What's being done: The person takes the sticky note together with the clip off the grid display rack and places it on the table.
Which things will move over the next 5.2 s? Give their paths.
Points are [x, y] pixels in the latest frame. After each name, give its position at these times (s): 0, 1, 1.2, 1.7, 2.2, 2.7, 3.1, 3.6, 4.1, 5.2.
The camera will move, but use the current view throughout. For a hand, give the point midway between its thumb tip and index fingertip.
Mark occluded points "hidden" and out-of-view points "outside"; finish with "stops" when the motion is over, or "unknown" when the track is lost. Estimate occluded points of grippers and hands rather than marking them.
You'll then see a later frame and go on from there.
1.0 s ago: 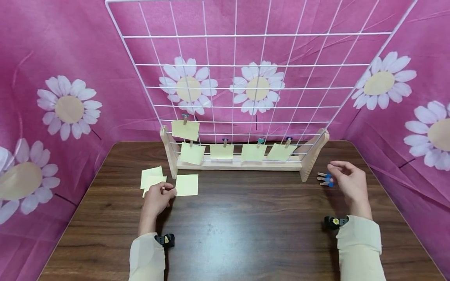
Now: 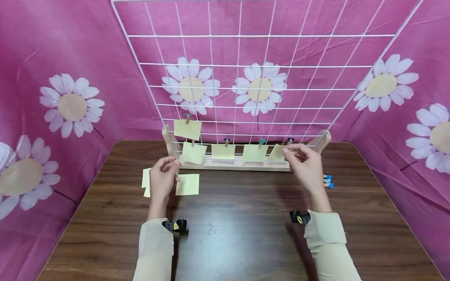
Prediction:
yellow sticky note: [188, 130] [188, 130] [188, 130] [188, 130] [188, 130] [188, 130] [185, 131] [184, 131] [186, 133] [190, 142]
wooden clip with teal decoration: [188, 119] [188, 119] [188, 119] [188, 119] [188, 119] [188, 118] [189, 118] [190, 116] [194, 116] [239, 128]
left hand: [180, 161] [179, 140] [179, 137] [180, 134] [181, 133] [180, 134] [180, 134] [179, 135] [178, 138] [183, 150]
right hand: [291, 150] [227, 127] [217, 122] [198, 117] [189, 116] [188, 118] [189, 116] [191, 114] [197, 114] [244, 128]

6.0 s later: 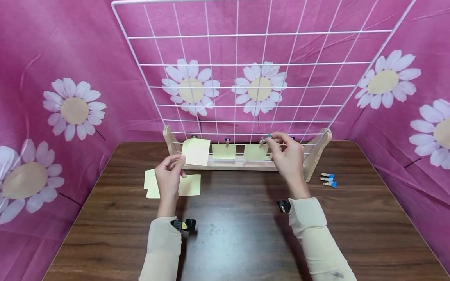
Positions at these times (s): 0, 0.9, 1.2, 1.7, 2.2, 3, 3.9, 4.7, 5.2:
yellow sticky note: [196, 152] [202, 162] [202, 167] [203, 173] [205, 177] [205, 180] stops
wooden clip with teal decoration: [266, 138] [293, 149] [300, 152] [315, 157] [325, 162] [328, 172] [327, 175] stops
left hand: [186, 157] [192, 166] [193, 171] [194, 179] [197, 184] [198, 189] [197, 190] [195, 184] [188, 168]
right hand: [274, 137] [303, 148] [311, 149] [326, 156] [336, 162] [341, 172] [338, 176] [333, 168] [305, 169]

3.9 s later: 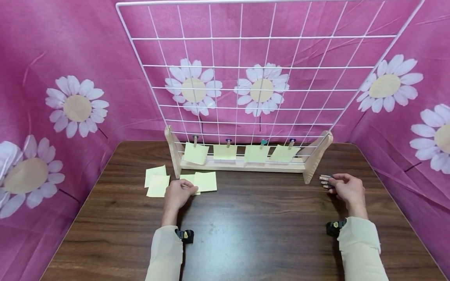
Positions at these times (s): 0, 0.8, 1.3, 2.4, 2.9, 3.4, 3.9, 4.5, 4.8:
left hand: [198, 190] [195, 183] [189, 167] [189, 157] stops
right hand: [338, 178] [333, 170] [306, 171] [211, 143] [201, 142] [197, 142] stops

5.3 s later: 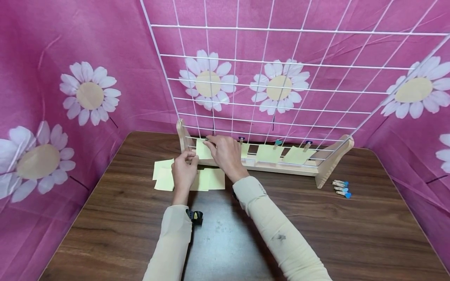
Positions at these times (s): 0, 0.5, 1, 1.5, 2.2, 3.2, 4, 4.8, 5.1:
yellow sticky note: [205, 149] [206, 153] [212, 155] [212, 159] [217, 163] [223, 168] [226, 173] [227, 180] [227, 180]
wooden clip with dark green decoration: [206, 140] [206, 139] [218, 140] [237, 143] [278, 149] [313, 160] [328, 169] [338, 175] [340, 175]
left hand: [200, 155] [201, 160] [205, 164] [204, 169] [209, 173] [215, 178] [217, 181] stops
right hand: [208, 138] [209, 137] [220, 138] [240, 143] [283, 149] [322, 160] [336, 168] [347, 175] [349, 175]

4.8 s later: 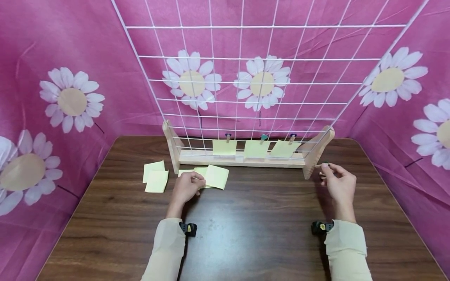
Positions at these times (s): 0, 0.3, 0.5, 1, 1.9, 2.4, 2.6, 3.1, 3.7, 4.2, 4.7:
wooden clip with dark green decoration: [322, 165] [324, 166] [325, 168] [325, 172] [318, 175] stops
left hand: [208, 182] [208, 183] [208, 183] [209, 184] [208, 183] [207, 179] [207, 174] [208, 163] [213, 157] [216, 155] [218, 154]
right hand: [331, 165] [333, 165] [334, 168] [332, 175] [333, 171] [315, 173] [307, 170] [276, 158] [248, 146] [233, 138] [230, 137]

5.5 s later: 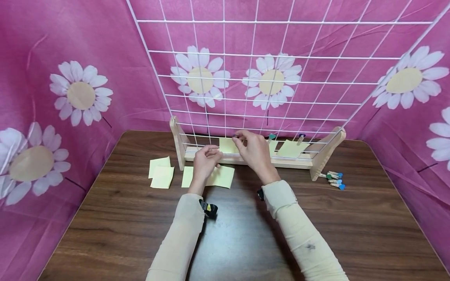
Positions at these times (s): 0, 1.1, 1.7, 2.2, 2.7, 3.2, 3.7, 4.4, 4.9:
yellow sticky note: [228, 146] [229, 149] [231, 154] [232, 155] [232, 159] [232, 164] [230, 168] [229, 172] [228, 173]
wooden clip with purple decoration: [236, 137] [236, 137] [241, 139] [249, 142] [261, 146] [272, 153] [285, 160] [302, 166] [312, 169]
left hand: [225, 151] [225, 157] [224, 162] [225, 164] [224, 167] [224, 172] [222, 177] [221, 180] [221, 182]
right hand: [238, 136] [240, 137] [246, 138] [254, 141] [268, 146] [281, 153] [294, 160] [311, 165] [323, 169]

